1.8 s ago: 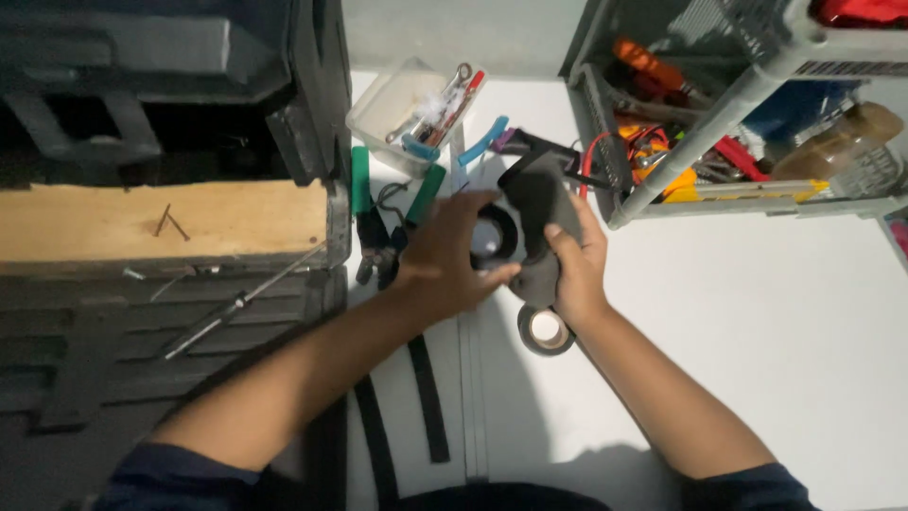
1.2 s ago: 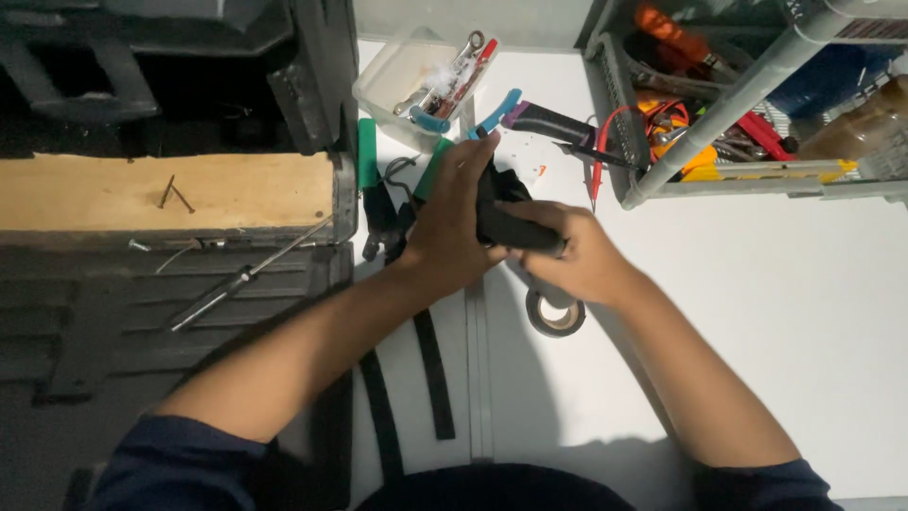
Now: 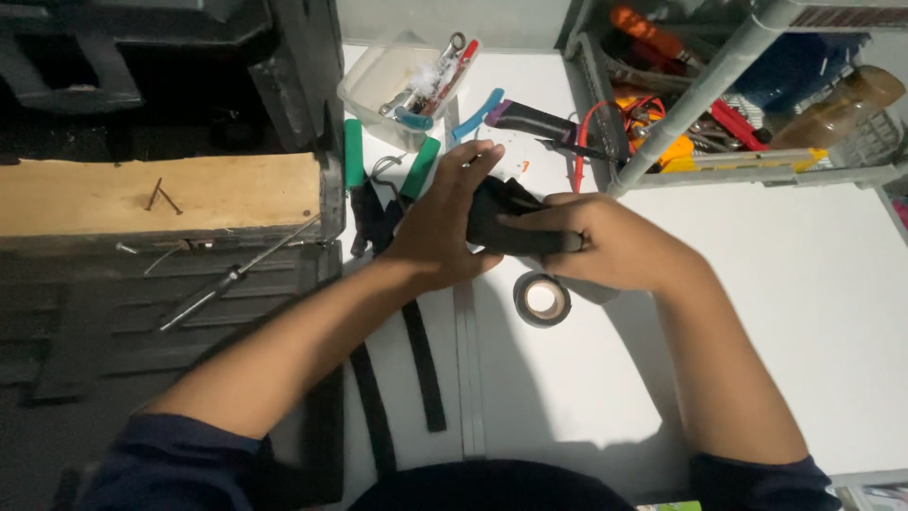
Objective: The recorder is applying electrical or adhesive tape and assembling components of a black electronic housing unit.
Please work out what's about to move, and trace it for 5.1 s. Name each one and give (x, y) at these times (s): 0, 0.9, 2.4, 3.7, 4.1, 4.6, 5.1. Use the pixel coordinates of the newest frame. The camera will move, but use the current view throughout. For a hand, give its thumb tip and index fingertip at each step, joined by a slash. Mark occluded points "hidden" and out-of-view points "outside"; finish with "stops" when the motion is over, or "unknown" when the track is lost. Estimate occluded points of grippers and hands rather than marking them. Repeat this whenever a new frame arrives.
dark gray fabric pouch: (519, 227) (545, 242) (581, 253) stops
black tape roll: (484, 210) (503, 211) (493, 216) (771, 210) outside outside outside
black tape roll with brown core: (542, 298) (542, 298) (511, 211) (849, 207) outside outside outside
left hand: (500, 255)/(499, 152) (525, 252)/(518, 167) (523, 249)/(505, 151) (543, 298)/(558, 190) (515, 275)/(525, 191) (498, 254)/(506, 193) (508, 264)/(510, 245)
right hand: (548, 267)/(510, 227) (542, 285)/(529, 265) (506, 251)/(509, 173) (790, 273)/(839, 149) outside outside outside

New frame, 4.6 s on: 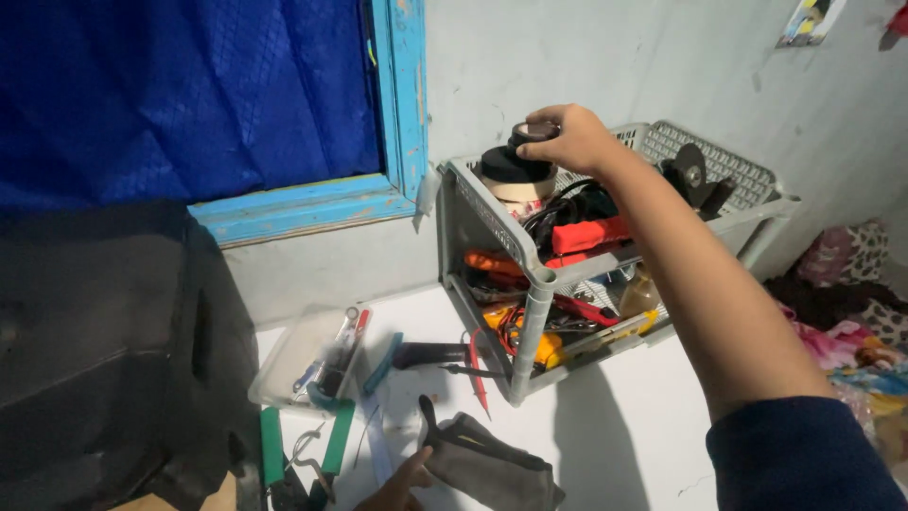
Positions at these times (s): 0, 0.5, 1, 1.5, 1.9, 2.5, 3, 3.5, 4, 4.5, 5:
dark gray fabric pouch: (490, 466) (490, 466) (432, 482) outside stops
black tape roll: (531, 148) (517, 176) hidden hidden hidden hidden hidden hidden hidden hidden hidden
black tape roll with brown core: (536, 133) (515, 160) hidden hidden hidden hidden hidden hidden hidden hidden hidden
green-handled crimping pliers: (301, 466) (301, 466) (301, 466) (298, 456) (300, 452) (308, 458) (342, 478) (373, 499) outside outside outside
bent metal hook: (305, 450) (305, 450) (305, 450) (302, 442) hidden hidden hidden hidden (384, 500) outside outside
left hand: (424, 497)/(414, 429) outside/(427, 497) outside/(427, 509) (357, 500)/(328, 477) (327, 467)/(308, 461) (337, 478)/(321, 479) outside/(347, 495) outside (344, 485)/(324, 431) (336, 436)/(355, 456) (335, 436)/(356, 461)
right hand: (523, 153)/(531, 119) (518, 219)/(521, 162) outside/(432, 438) (430, 506)/(432, 432) (431, 503)/(435, 432) (432, 497)/(436, 433) (433, 498)/(433, 437) (436, 501)/(431, 442) (437, 502)/(432, 440) (436, 502)/(430, 441) (445, 495)/(451, 454)

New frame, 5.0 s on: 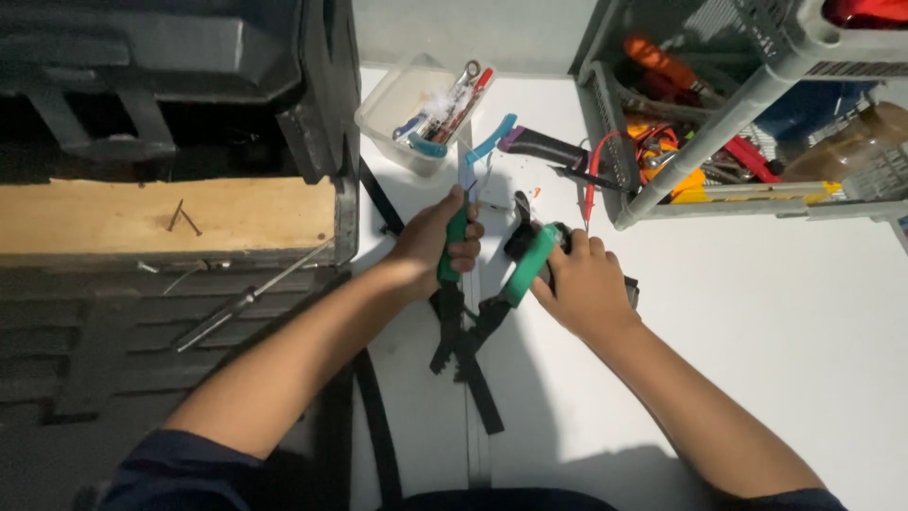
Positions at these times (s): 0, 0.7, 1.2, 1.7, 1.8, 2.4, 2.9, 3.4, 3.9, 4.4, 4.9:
dark gray fabric pouch: (562, 260) (562, 260) (562, 260) (562, 260) (562, 260) (562, 260) (562, 260) (579, 264) (528, 254) (508, 313) (495, 322)
green-handled crimping pliers: (480, 297) (497, 301) (475, 268) (460, 270) (462, 268) (480, 287) (476, 284) (473, 275) (472, 288) (487, 275) (484, 275)
bent metal hook: (470, 312) hidden hidden (471, 369) (487, 362) (802, 193) (744, 184) hidden hidden hidden hidden
left hand: (454, 185)/(468, 215) (460, 188)/(476, 217) (426, 169)/(443, 193) (403, 170)/(423, 194) (406, 167)/(424, 192) (442, 185)/(462, 216) (443, 183)/(465, 213) (434, 177)/(452, 208) (440, 178)/(458, 214) (430, 180)/(455, 215) (423, 181)/(448, 215)
right hand: (534, 282)/(551, 251) (516, 325)/(497, 286) (588, 243)/(593, 231) (499, 353)/(491, 350) (512, 345)/(505, 347) (805, 189)/(798, 187) (731, 196)/(744, 196) (529, 306)/(556, 228) (557, 281)/(547, 219) (525, 356)/(493, 316) (535, 323)/(517, 272)

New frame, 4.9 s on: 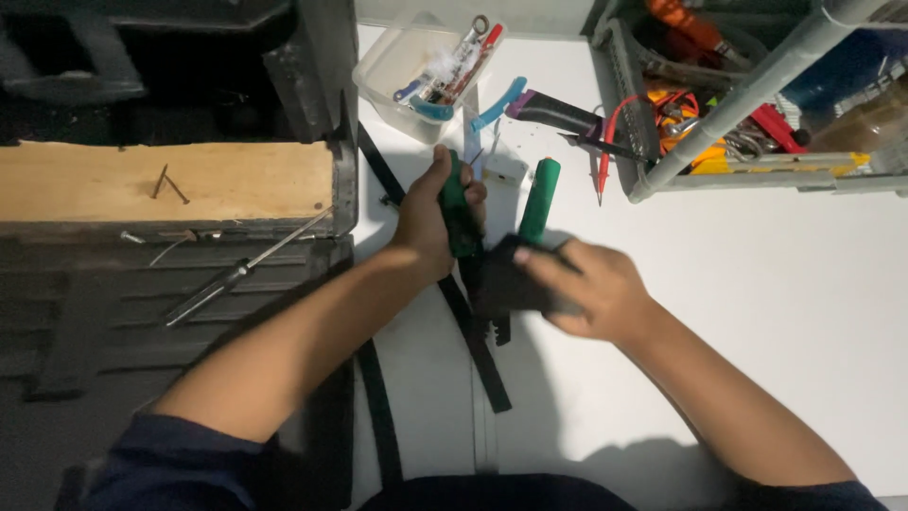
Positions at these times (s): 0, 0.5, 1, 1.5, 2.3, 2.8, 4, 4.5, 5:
dark gray fabric pouch: (521, 281) (541, 252) (498, 300) (568, 216) (564, 219) (515, 255) (501, 284) (601, 204) (660, 248)
green-handled crimping pliers: (495, 246) (498, 269) (496, 245) (501, 268) (496, 265) (492, 258) (486, 239) (486, 268) (501, 289)
left hand: (432, 143)/(459, 181) (444, 145)/(470, 187) (438, 138)/(466, 178) (462, 143)/(486, 184) (456, 147)/(477, 184) (453, 151)/(475, 183) (447, 137)/(470, 174) (467, 147)/(482, 184) (492, 158)/(502, 203)
right hand: (546, 298)/(530, 243) (552, 288)/(537, 243) (523, 334)/(498, 288) (600, 240)/(594, 176) (586, 251)/(587, 186) (546, 291)/(526, 231) (519, 318)/(513, 262) (600, 228)/(625, 172) (611, 204)/(590, 206)

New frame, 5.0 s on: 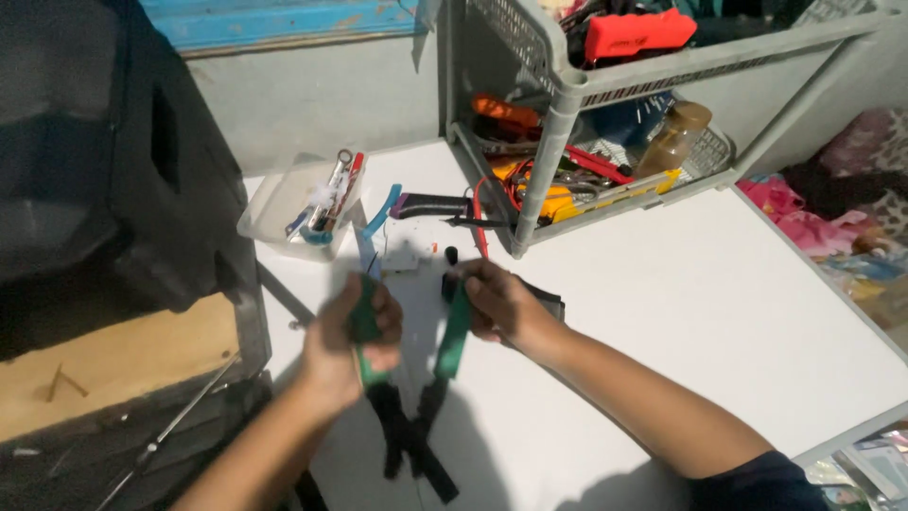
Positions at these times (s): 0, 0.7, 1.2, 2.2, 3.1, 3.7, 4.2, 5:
dark gray fabric pouch: (522, 298) (522, 298) (522, 298) (465, 285) (436, 311) (426, 318) (428, 315) (424, 344)
green-handled crimping pliers: (407, 380) (680, 248) (598, 170) stops
long thin metal bolt: (299, 325) (299, 325) (299, 325) (299, 325) (337, 332) (340, 333) (374, 297) (437, 285)
left hand: (351, 277)/(372, 311) (393, 324)/(419, 337) (397, 322)/(408, 342) (408, 312)/(420, 322) (314, 321)/(323, 311) (324, 321)/(323, 330) (371, 299)/(368, 300) (423, 300)/(436, 283)
right hand: (471, 276)/(456, 282) (757, 125)/(741, 147) (673, 169)/(657, 176) (449, 313)/(468, 254) (436, 331)/(441, 277) (437, 331)/(439, 281) (440, 329)/(441, 279) (438, 355)/(445, 303)

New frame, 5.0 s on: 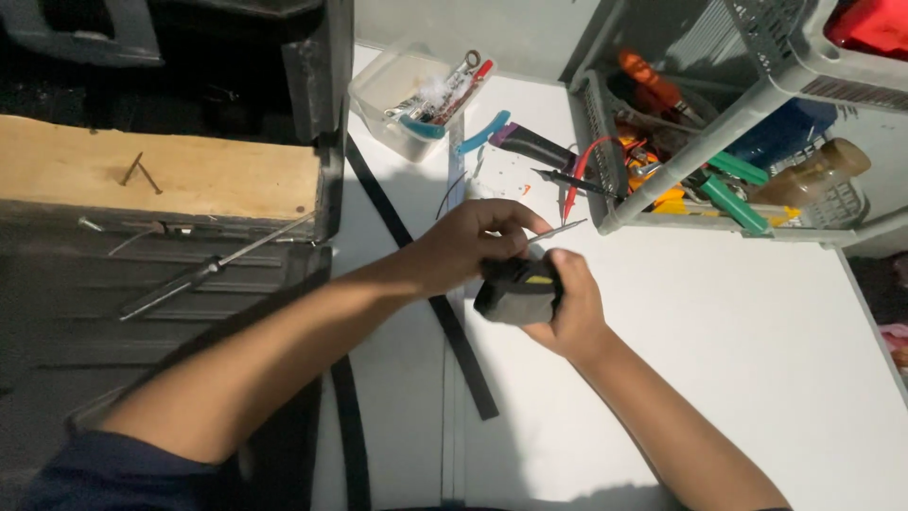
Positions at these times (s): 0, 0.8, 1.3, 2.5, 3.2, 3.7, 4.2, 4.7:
dark gray fabric pouch: (521, 287) (508, 263) (552, 226) (507, 252) (505, 250) (553, 236) (522, 284) (521, 274)
long thin metal bolt: (548, 234) (513, 213) (496, 173) (461, 260) (473, 245) (478, 244) (478, 253) (474, 246)
left hand: (524, 244)/(544, 232) (495, 219)/(508, 213) (492, 185)/(503, 144) (472, 242)/(485, 221) (474, 234)/(492, 215) (476, 233)/(498, 219) (485, 239)/(491, 221) (486, 237)/(492, 229)
right hand: (504, 307)/(547, 256) (504, 294)/(542, 226) (529, 244)/(578, 192) (508, 292)/(536, 230) (510, 294)/(538, 228) (541, 264)/(583, 214) (543, 256)/(507, 266) (559, 245)/(512, 254)

